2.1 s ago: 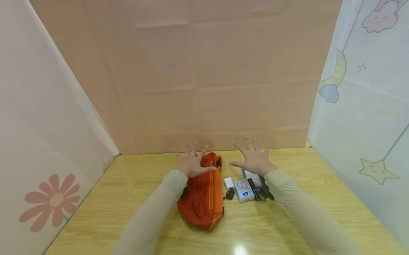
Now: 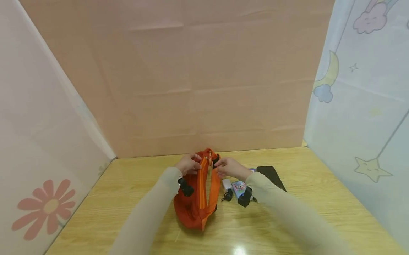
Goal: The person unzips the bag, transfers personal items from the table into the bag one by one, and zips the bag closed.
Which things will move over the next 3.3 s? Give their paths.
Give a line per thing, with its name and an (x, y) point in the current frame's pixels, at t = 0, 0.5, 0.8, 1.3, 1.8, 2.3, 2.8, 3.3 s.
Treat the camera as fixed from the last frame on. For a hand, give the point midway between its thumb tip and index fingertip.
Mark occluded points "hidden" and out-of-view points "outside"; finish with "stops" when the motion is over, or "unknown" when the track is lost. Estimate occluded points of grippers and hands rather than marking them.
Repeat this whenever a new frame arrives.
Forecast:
right hand: (219, 169) (212, 162) (211, 162) (211, 163) (210, 164) (210, 164) (213, 159) (213, 163)

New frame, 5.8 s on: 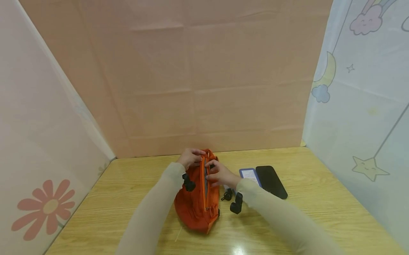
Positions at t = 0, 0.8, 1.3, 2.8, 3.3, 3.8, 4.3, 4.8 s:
left hand: (207, 157) (209, 172) (209, 180) (193, 174) (197, 174) stops
right hand: (208, 173) (211, 170) (212, 170) (214, 188) (210, 191) (213, 195) (213, 195) (213, 186)

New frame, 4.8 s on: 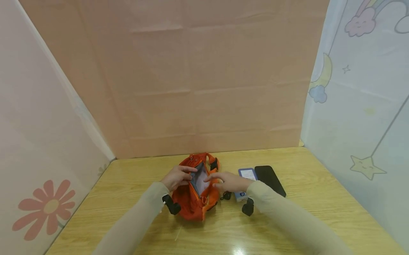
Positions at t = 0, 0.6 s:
right hand: (211, 186) (263, 156)

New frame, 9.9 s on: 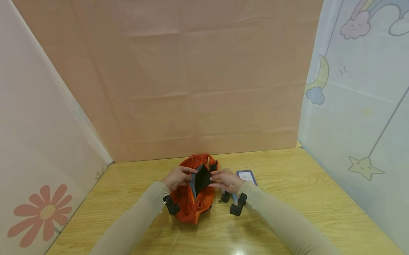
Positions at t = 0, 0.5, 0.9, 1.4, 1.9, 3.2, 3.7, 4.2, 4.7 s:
right hand: (214, 177) (213, 179) (210, 180) (208, 181) (207, 182) (204, 186) (204, 187) (203, 189) (211, 176)

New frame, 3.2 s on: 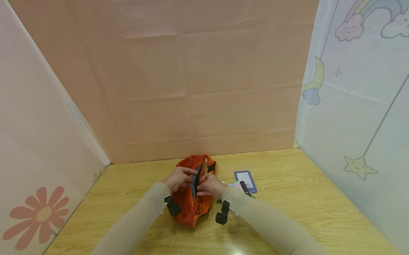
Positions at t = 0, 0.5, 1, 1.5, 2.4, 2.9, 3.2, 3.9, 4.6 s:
right hand: (201, 187) (202, 188) (201, 190) (209, 177) (255, 168) (248, 184) (248, 188) (248, 188) (250, 182)

